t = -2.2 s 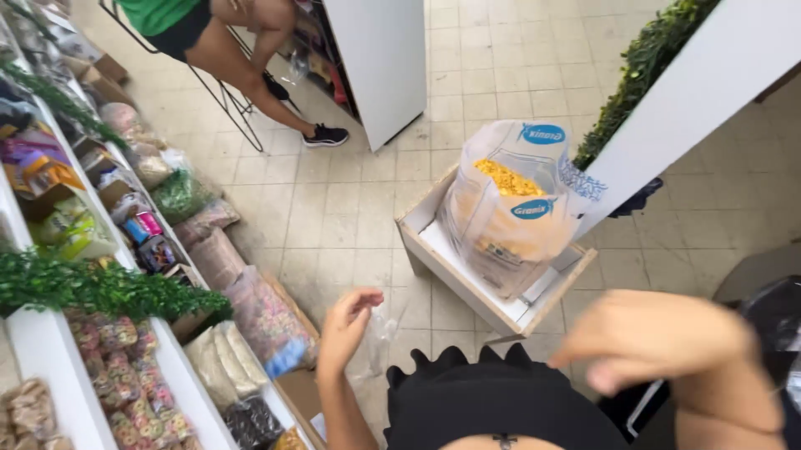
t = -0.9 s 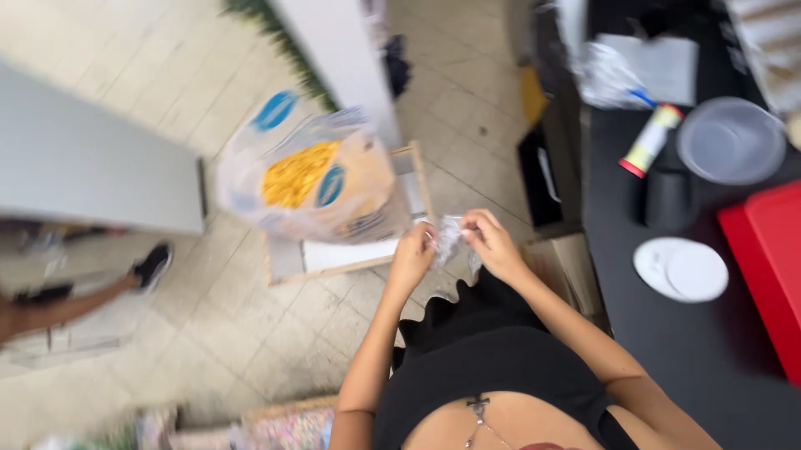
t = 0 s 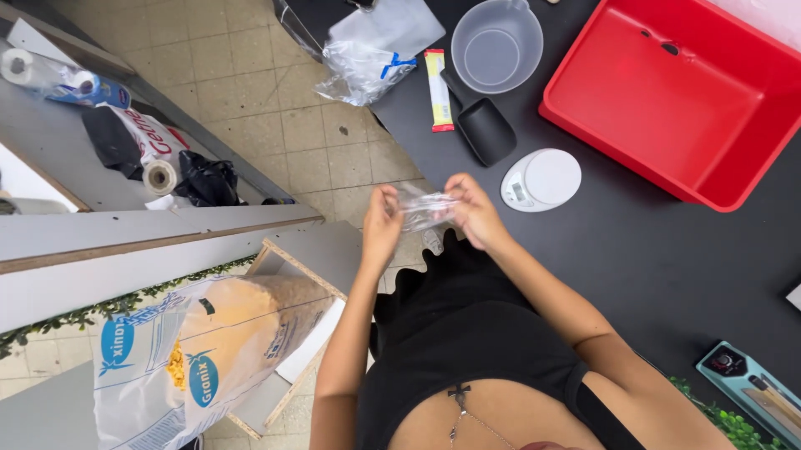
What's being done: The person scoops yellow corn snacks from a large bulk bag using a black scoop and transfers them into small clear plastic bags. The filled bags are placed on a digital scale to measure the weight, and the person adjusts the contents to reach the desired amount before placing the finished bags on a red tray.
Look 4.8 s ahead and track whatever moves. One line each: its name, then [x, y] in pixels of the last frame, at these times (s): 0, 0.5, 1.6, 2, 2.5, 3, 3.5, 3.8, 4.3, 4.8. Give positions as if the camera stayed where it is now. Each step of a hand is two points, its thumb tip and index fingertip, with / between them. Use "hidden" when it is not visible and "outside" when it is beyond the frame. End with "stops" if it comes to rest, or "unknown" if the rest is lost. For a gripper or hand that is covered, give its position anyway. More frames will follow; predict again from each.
small clear plastic bag: [423, 207] [441, 181] [461, 179] [385, 200] [381, 227] [396, 246] [399, 262] [399, 262] [403, 264] [415, 259]
black scoop: [483, 126] [483, 126] [483, 126] [481, 117] [465, 140] [543, 263] [549, 255] [557, 255] [576, 222] [557, 194]
white digital scale: [542, 180] [542, 180] [542, 180] [542, 180] [542, 180] [542, 180] [542, 180] [542, 180] [542, 180] [517, 176]
left hand: [409, 210]/[398, 195] [428, 200]/[425, 192] [446, 200]/[451, 200] [373, 232]/[374, 206] [364, 243]/[369, 231] [377, 260]/[383, 247] [387, 274]/[389, 260] [401, 284]/[388, 259] [392, 271]/[394, 258] [401, 271]/[402, 256]
right hand: [446, 208]/[441, 188] [458, 155]/[458, 148] [473, 153]/[478, 152] [456, 124]/[462, 100] [469, 142]/[467, 135] [523, 251]/[526, 213] [523, 233]/[519, 203] [523, 230]/[515, 202] [560, 201]/[580, 178] [529, 181]/[544, 144]

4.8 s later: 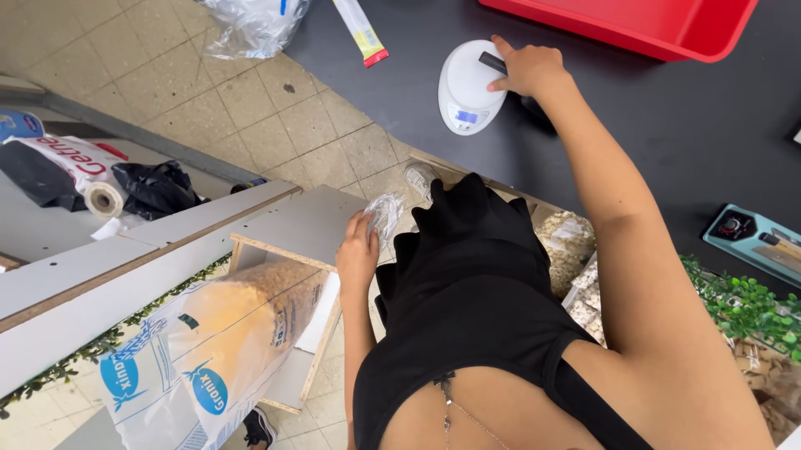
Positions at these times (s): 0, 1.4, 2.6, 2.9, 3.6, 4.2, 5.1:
small clear plastic bag: [384, 215] [346, 233] [261, 424] [237, 391] [268, 402] [438, 429] outside
black scoop: [526, 95] [423, 201] [180, 366] [115, 417] [168, 402] [205, 357] hidden
large bulk bag of corn flakes: [210, 347] [210, 347] [210, 347] [196, 374] [172, 427] outside outside
left hand: [373, 233]/[370, 215] [344, 257]/[319, 233] [243, 436]/outside [210, 403]/[192, 416] [247, 411]/[235, 410] [443, 445]/[443, 441] outside
right hand: [488, 90]/[496, 38] [383, 244]/[373, 240] [215, 339]/[225, 343] [145, 382]/[110, 394] [165, 386]/[152, 394] [203, 358]/[211, 330] [221, 367]/[211, 363]

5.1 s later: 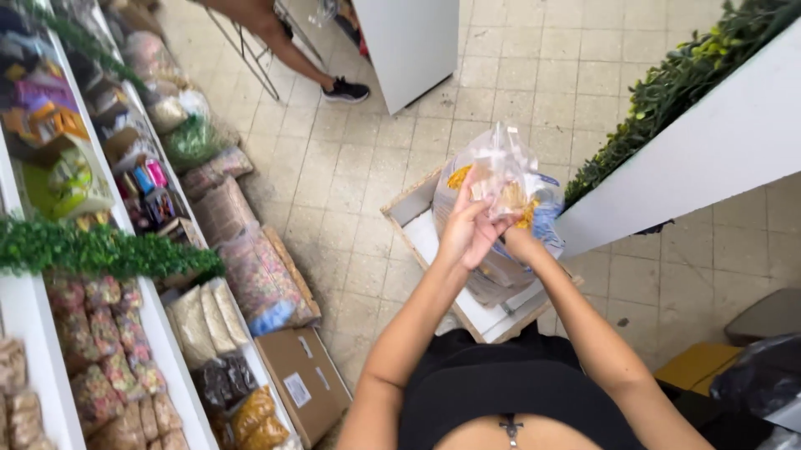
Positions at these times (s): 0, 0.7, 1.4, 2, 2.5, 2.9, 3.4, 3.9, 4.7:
small clear plastic bag: [503, 175] [498, 217] [472, 215] [485, 217] [493, 223] [488, 219] [495, 230] [501, 229] [483, 219]
black scoop: hidden [515, 230] [501, 215] [509, 214] [534, 200] [532, 207] [522, 231] [521, 229] [543, 234]
left hand: [491, 202]/[470, 167] [478, 219]/[494, 198] [452, 242]/[452, 204] [466, 232]/[472, 210] [473, 226]/[473, 227] [475, 214]/[475, 217] [483, 235]/[505, 199] [484, 240]/[503, 206] [468, 230]/[474, 202]
right hand: [494, 246]/[496, 229] [540, 250]/[546, 253] [501, 235]/[508, 240] [509, 231]/[513, 232] [550, 228]/[556, 226] [557, 235]/[561, 232] [547, 243]/[549, 238] [537, 240]/[546, 242] [549, 247]/[558, 248]

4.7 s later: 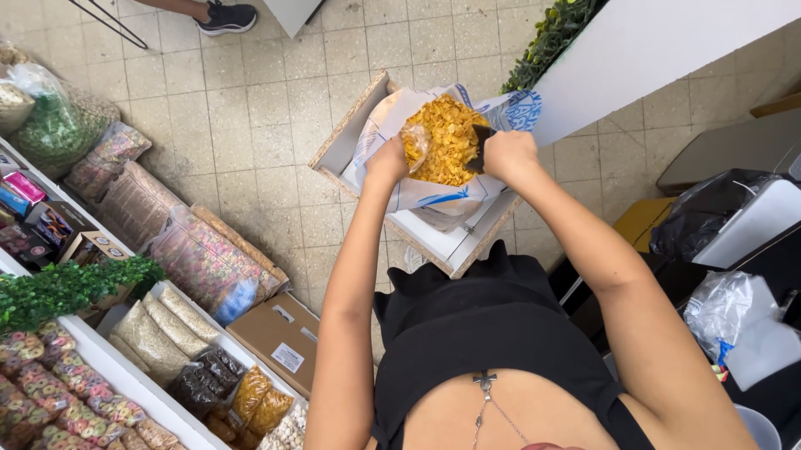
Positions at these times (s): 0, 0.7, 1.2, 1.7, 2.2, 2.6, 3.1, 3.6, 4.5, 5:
small clear plastic bag: [414, 146] [408, 144] [415, 128] [413, 123] [416, 123] [423, 143] [425, 154] stops
black scoop: [479, 146] [443, 169] [428, 165] [433, 164] [454, 162] [459, 160] [451, 156] [452, 155] [431, 106] [445, 98]
left hand: [400, 163]/[400, 129] [393, 169]/[396, 144] [406, 148]/[407, 100] [388, 132]/[400, 87] [399, 145]/[410, 96] [407, 175]/[423, 121] [412, 181]/[430, 125] [420, 183]/[425, 123] [418, 171]/[423, 126] [396, 160]/[417, 142]
right hand: [488, 160]/[497, 158] [452, 184]/[461, 182] [433, 175]/[436, 172] [444, 174]/[443, 169] [488, 174]/[485, 162] [495, 173]/[490, 162] [475, 165]/[481, 157] [476, 171]/[483, 159] [433, 159]/[451, 155] [458, 149]/[473, 145]

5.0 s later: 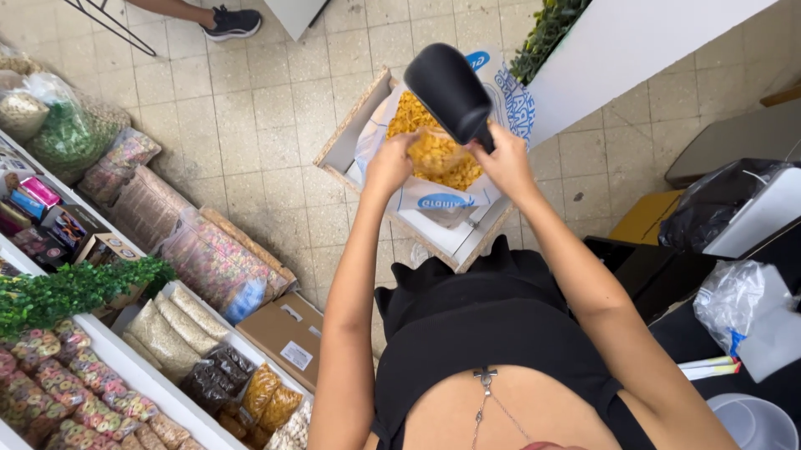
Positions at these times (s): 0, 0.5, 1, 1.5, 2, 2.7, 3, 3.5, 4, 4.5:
small clear plastic bag: [434, 155] [427, 167] [417, 173] [412, 182] [401, 154] [411, 138] [407, 137] [410, 144] [420, 153] [407, 149]
black scoop: [451, 94] [479, 139] [459, 146] [445, 160] [429, 178] [451, 176] [454, 169] [457, 161] [443, 151] [453, 149]
left hand: [403, 157]/[423, 139] [394, 175]/[415, 156] [383, 195]/[399, 185] [381, 194]/[396, 183] [386, 157]/[396, 119] [387, 155]/[413, 116] [386, 152]/[405, 107] [389, 169]/[411, 119] [396, 177]/[421, 127] [386, 171]/[402, 127]
right hand: [465, 144]/[479, 140] [491, 152]/[502, 151] [474, 155]/[480, 155] [454, 167]/[457, 168] [436, 185]/[442, 176] [481, 186]/[481, 174] [482, 182]/[483, 171] [491, 175]/[489, 163] [461, 165]/[471, 150] [475, 163]/[489, 151]

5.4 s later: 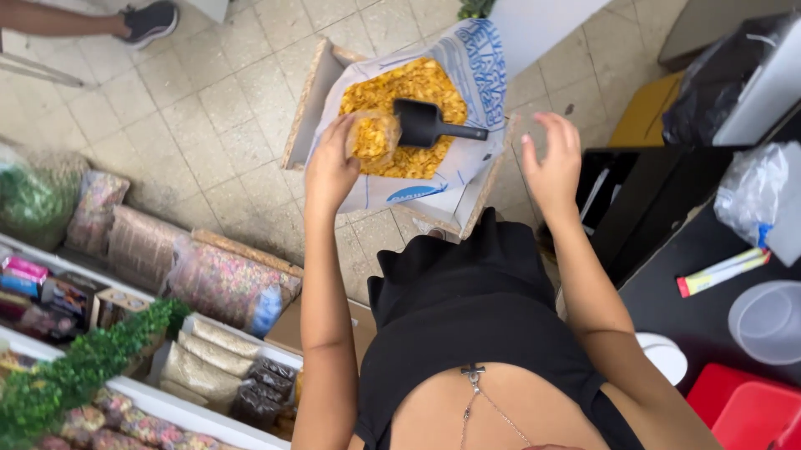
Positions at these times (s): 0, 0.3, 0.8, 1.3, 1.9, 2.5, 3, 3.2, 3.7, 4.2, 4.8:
small clear plastic bag: [373, 138] [377, 138] [386, 138] [399, 148] [456, 176] [477, 187] [478, 201] [485, 214] [656, 323] outside [735, 447]
white wooden box stand: [398, 156] [405, 151] [396, 149] [400, 154] [437, 169] stops
left hand: [350, 164]/[354, 117] [353, 163]/[357, 118] [356, 163]/[362, 119] [375, 168]/[383, 123] [432, 197]/[448, 151] [455, 202]/[485, 153] [441, 215]/[485, 178] [447, 216]/[492, 183] [608, 321]/[702, 344] outside [749, 433]/outside
right hand: [521, 140]/[532, 119] [484, 179]/[503, 177] [472, 193]/[479, 192] [480, 201]/[490, 202] [522, 216]/[529, 220] [562, 210]/[562, 203] [510, 187]/[507, 180] [517, 192]/[514, 185] [679, 336]/[675, 328] outside outside

